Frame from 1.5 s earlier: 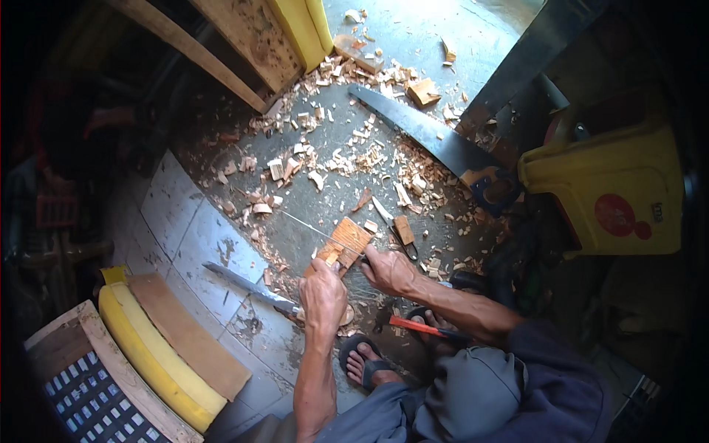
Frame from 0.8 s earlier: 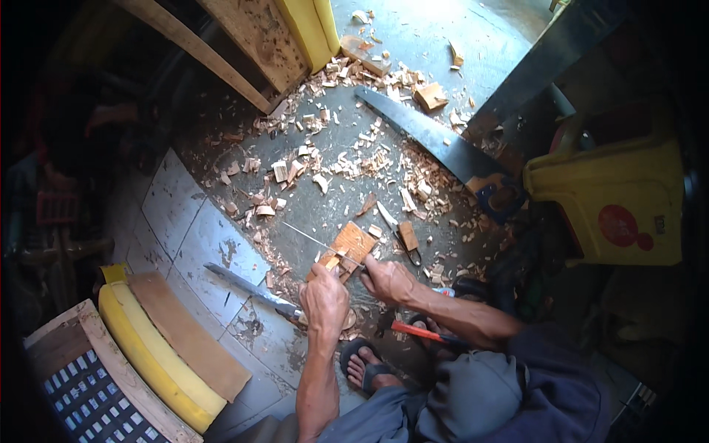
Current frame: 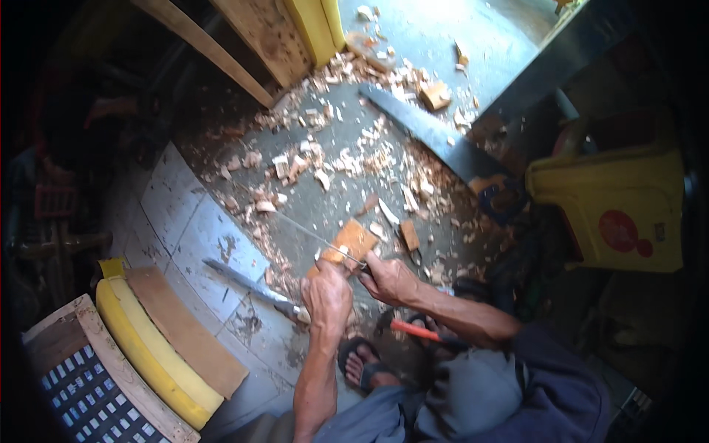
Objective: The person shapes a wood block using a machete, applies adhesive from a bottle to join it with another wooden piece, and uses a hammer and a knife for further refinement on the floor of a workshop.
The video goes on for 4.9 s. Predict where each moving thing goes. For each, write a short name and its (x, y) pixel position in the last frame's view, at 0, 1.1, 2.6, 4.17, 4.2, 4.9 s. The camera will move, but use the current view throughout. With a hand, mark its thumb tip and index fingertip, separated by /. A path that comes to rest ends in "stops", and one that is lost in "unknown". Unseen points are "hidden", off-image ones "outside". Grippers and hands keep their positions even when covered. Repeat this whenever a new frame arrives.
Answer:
long knife with black handle: (323, 241) (348, 242) (368, 258) (391, 264) stops
thin wooden wedge: (335, 258) (341, 254) (346, 252) (347, 242) (347, 252) (346, 260)
right hand: (366, 275)/(374, 265) (369, 269)/(376, 259) (392, 274)/(394, 266) (416, 281)/(416, 272) (416, 282)/(416, 274) (418, 287)/(418, 277)

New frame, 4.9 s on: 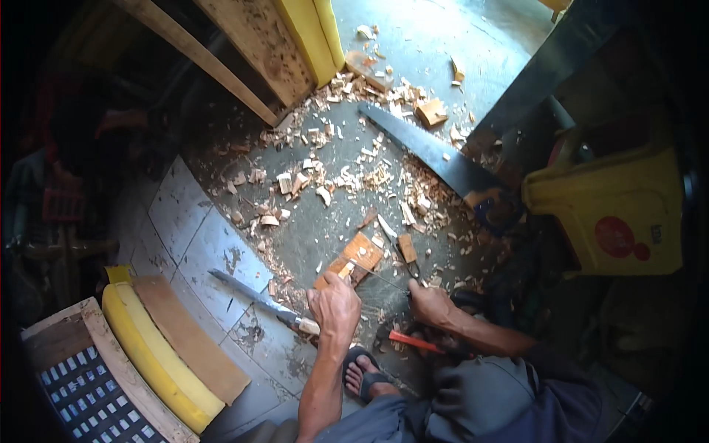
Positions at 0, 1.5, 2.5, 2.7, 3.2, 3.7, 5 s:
long knife with black handle: (382, 277) (430, 221) stops
machete with carved wooden handle: (266, 301) (279, 303) (307, 266) (329, 255) (343, 252) (374, 250) (359, 319)
thin wooden wedge: (345, 271) (341, 322) (300, 343) (313, 334) (322, 330) (351, 300) (361, 301)
left hand: (347, 273)/(333, 278) (320, 318)/(312, 310) (354, 324)/(330, 318) (362, 316)/(338, 309) (367, 314)/(344, 308) (373, 296)/(361, 282) (373, 316)/(354, 298)
right hand: (415, 297)/(416, 287) (345, 316)/(333, 289) (332, 341)/(307, 335) (343, 331)/(320, 324) (349, 329)/(330, 323) (368, 301)/(361, 287) (412, 339)/(412, 323)

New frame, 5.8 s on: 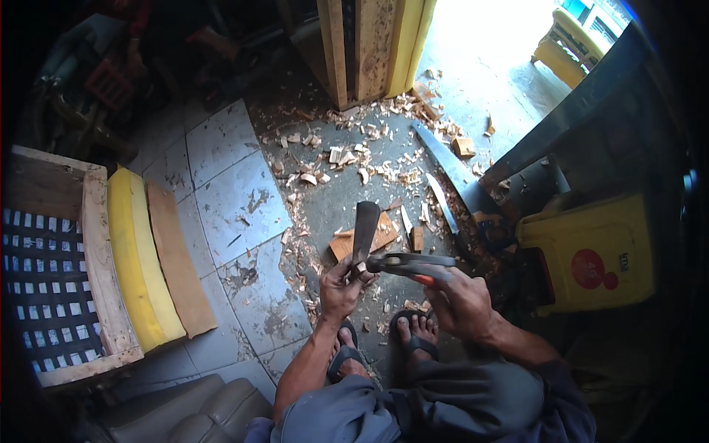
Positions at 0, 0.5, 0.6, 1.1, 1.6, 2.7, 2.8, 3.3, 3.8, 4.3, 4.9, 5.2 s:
machete with carved wooden handle: (363, 244) (370, 259) (375, 264) (398, 272) (353, 241) (344, 262) (334, 260) (308, 266) (375, 266) (388, 263) (388, 263) (406, 250)
claw hammer with orange handle: (425, 279) (422, 279) (433, 280) (457, 278) (444, 261) (445, 288) (454, 279) (453, 269) (454, 280) (448, 274) (445, 280) (479, 272)
thin wooden wedge: (361, 267) (364, 269) (374, 272) (385, 265) (368, 258) (362, 270) (357, 270) (344, 272) (393, 277) hidden hidden hidden
left hand: (372, 275)/(366, 256) (375, 276)/(369, 254) (379, 275)/(373, 254) (388, 276)/(390, 259) (381, 269)/(379, 269) (384, 267)/(380, 262) (382, 271)/(378, 261) (352, 275)/(351, 245) (409, 282)/(406, 277) (417, 277)/(413, 278) (416, 280)/(412, 277) (414, 286)/(416, 268)
right hand: (424, 294)/(419, 267) (427, 292)/(424, 271) (434, 293)/(433, 269) (452, 293)/(454, 270) (437, 283)/(439, 256) (433, 301)/(434, 272) (440, 296)/(444, 267) (441, 287)/(444, 264) (450, 301)/(455, 273) (450, 305)/(454, 271) (450, 306)/(455, 280) (471, 292)/(476, 267)

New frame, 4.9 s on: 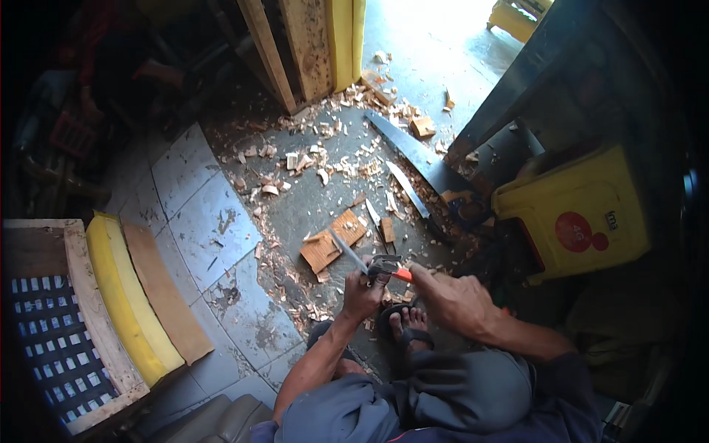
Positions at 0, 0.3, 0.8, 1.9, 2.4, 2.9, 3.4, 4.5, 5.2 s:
machete with carved wooden handle: (357, 261) (371, 245) (376, 229) (392, 230) (403, 238) (394, 241) (361, 255) (343, 235) (297, 217)
claw hammer with orange handle: (404, 275) (440, 262) (433, 273) (416, 269) (420, 279) (469, 288) (438, 266) (425, 253) (433, 260)
thin wooden wedge: hidden hidden hidden hidden hidden hidden hidden (356, 262) (318, 236)
left hand: (388, 273)/(383, 271) (386, 280)/(385, 261) (384, 266)/(379, 257) (388, 270)/(385, 259) (392, 273)/(391, 260) (386, 275)/(387, 267) (374, 284)/(378, 271) (364, 267)/(363, 258) (298, 241)/(303, 240)
right hand: (421, 298)/(421, 270) (439, 280)/(440, 254) (433, 290)/(434, 267) (432, 289)/(433, 269) (438, 293)/(438, 275) (435, 295)/(439, 281) (442, 292)/(444, 267) (430, 269)/(434, 266) (333, 279)/(342, 265)

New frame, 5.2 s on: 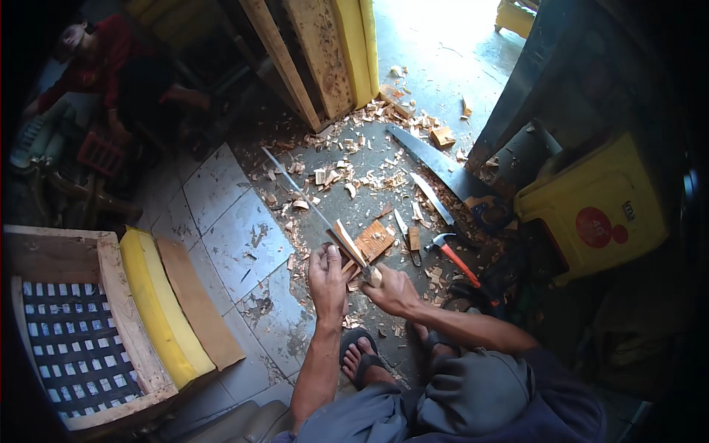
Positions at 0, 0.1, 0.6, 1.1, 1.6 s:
machete with carved wooden handle: (330, 227) (337, 214) (334, 218) (338, 221) (353, 161)
thin wooden wedge: (350, 245) (351, 228) (331, 206) (335, 208) (376, 208)
left hand: (331, 248)/(336, 248) (327, 257)/(332, 255) (342, 278)/(350, 280) (360, 284)/(368, 282) (356, 276)/(364, 277)
right hand: (365, 284)/(373, 272) (357, 272)/(367, 271) (349, 214)/(335, 243) (347, 214)/(336, 242) (371, 259)/(380, 258)

